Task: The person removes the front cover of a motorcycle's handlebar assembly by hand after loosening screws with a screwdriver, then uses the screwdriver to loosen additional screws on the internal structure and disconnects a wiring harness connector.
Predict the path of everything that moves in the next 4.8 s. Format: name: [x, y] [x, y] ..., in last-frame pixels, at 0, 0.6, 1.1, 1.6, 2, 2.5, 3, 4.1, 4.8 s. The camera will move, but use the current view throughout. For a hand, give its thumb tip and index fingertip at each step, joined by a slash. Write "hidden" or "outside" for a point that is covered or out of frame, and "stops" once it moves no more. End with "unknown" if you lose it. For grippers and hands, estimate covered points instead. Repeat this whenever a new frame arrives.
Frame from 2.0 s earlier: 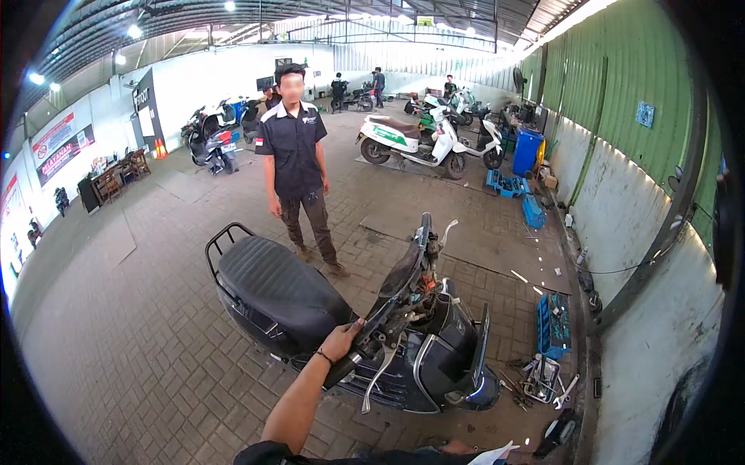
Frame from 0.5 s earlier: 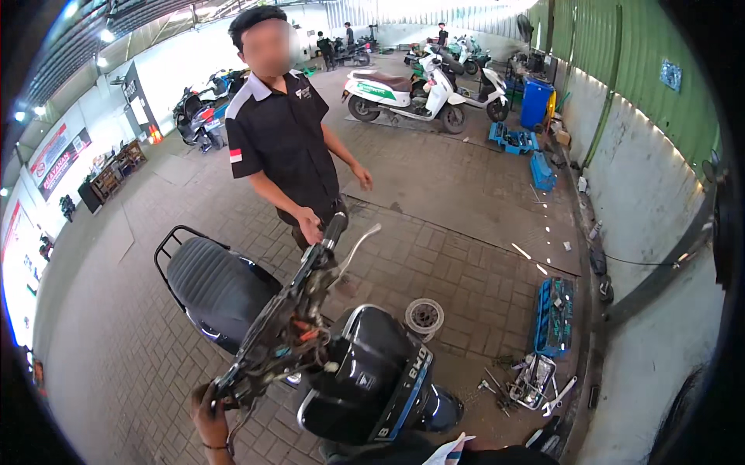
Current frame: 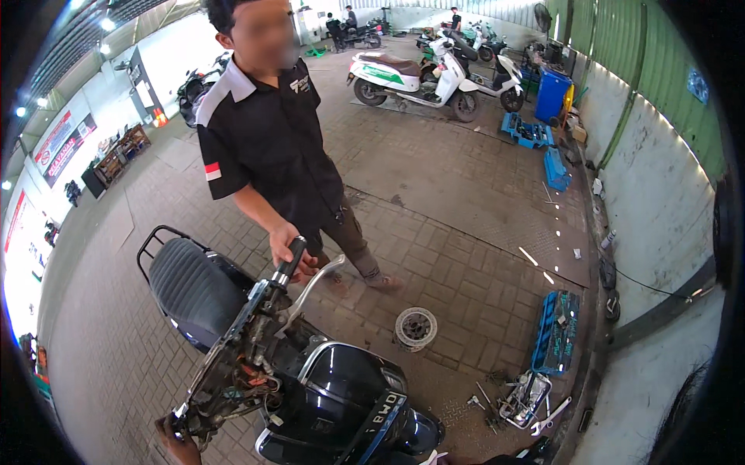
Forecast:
black scooter: [274, 372] [279, 376] [282, 378] [274, 380] [256, 396] [250, 409] [259, 394] [229, 409] [238, 408]
green and black screwdriver: hidden hidden outside [455, 443] [444, 444] outside outside outside outside
left hand: [180, 426]/[171, 416] [184, 416]/[170, 411] [177, 413]/[164, 404] [181, 409]/[169, 396] [186, 415]/[173, 403] [179, 411]/[179, 398] [183, 379]/[197, 388] [188, 389]/[206, 398] [189, 377]/[211, 388]
right hand: [433, 440]/[434, 440] [438, 457]/[437, 456] [438, 456]/[438, 456] [448, 442]/[451, 444] [437, 444]/[442, 440] [494, 454]/[510, 437] outside outside outside

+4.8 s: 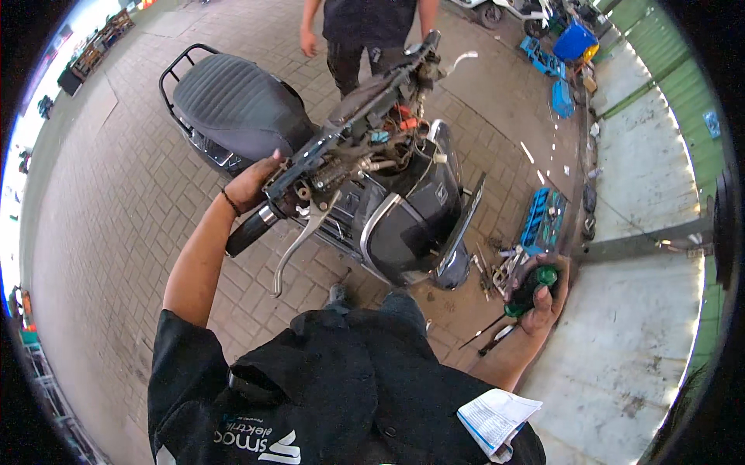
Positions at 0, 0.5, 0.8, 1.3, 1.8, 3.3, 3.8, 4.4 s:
black scooter: [355, 174] [348, 182] [344, 179] [353, 183] [341, 178] [348, 174] stops
green and black screwdriver: [524, 298] [510, 349] [496, 370] [440, 386] [409, 386] [441, 230] [339, 242] [361, 304]
left hand: [278, 150]/[299, 169] [270, 155]/[277, 169] [247, 148]/[265, 149] [270, 149]/[295, 161] [259, 143]/[277, 152] [438, 264]/[428, 242] [359, 267]/[338, 253] [361, 312]/[357, 296]
right hand: [544, 290]/[543, 254] [527, 340]/[527, 313] [506, 360]/[505, 340] [446, 375]/[455, 359] [412, 372]/[425, 361] [531, 204]/[494, 151] [386, 159]/[387, 133] [376, 151]/[384, 127]

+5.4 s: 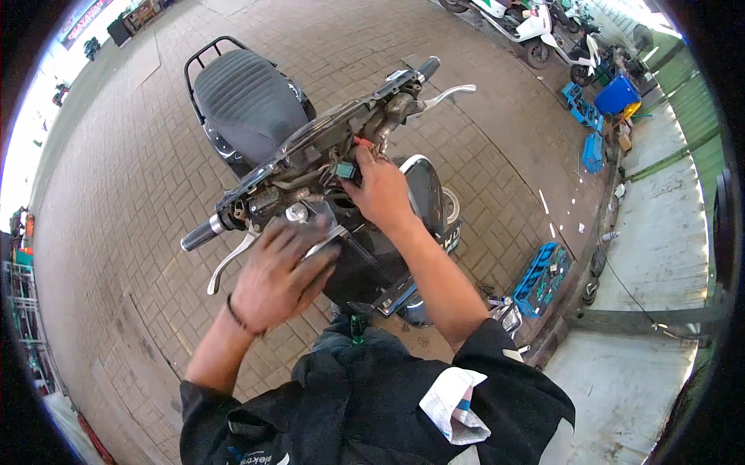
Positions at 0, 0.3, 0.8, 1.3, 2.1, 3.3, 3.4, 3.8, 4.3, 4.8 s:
black scooter: [326, 198] [326, 198] [326, 198] [323, 187] [325, 170] [327, 172] [323, 178] [311, 183] [307, 189] [311, 198]
wired switch with teal connector: [345, 170] [346, 174] [345, 180] [354, 176] hidden hidden [354, 193] [335, 170] hidden hidden
left hand: [328, 272]/[333, 245] [337, 183]/[345, 152] [325, 196]/[332, 166] [346, 187]/[350, 176] [348, 197]/[354, 175] [346, 198]/[348, 181] [350, 200]/[351, 177] [236, 182]/[229, 158] [242, 181]/[251, 184] [241, 196]/[251, 185]
right hand: [349, 180]/[358, 150] [354, 188]/[362, 158] [349, 193]/[363, 163] [356, 198]/[365, 176] [360, 192]/[359, 172] [383, 185]/[383, 171] [382, 199]/[379, 183] [351, 192]/[355, 170] [322, 180]/[338, 157] [337, 178]/[340, 157]

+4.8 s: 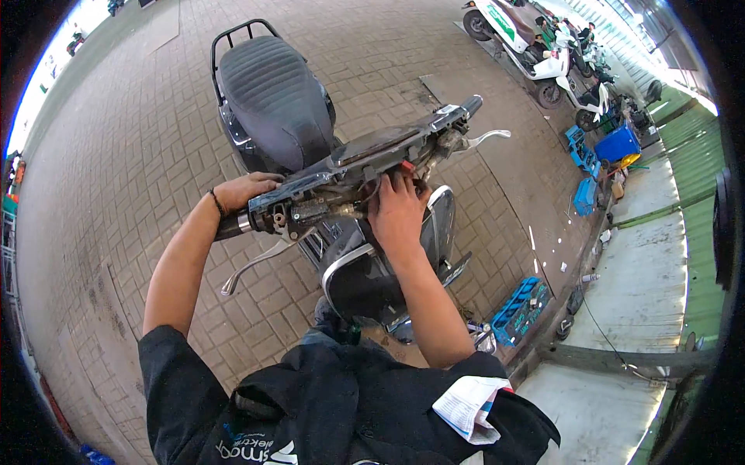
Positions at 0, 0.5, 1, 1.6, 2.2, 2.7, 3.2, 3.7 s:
wired switch with teal connector: hidden hidden hidden hidden [355, 185] [281, 202] [203, 224] [138, 247]
left hand: [272, 194]/[281, 184] [279, 184]/[285, 182] [276, 183]/[282, 184] [272, 181]/[273, 184] [255, 202]/[261, 189] [280, 201]/[286, 196] [263, 195]/[264, 196] [128, 238]/[138, 236]
right hand: [377, 197]/[384, 178] [371, 189]/[391, 176] [370, 189]/[381, 179] [372, 205]/[367, 187] [361, 201]/[366, 184] [356, 186]/[364, 186] [358, 192]/[359, 186] [401, 218]/[408, 206]

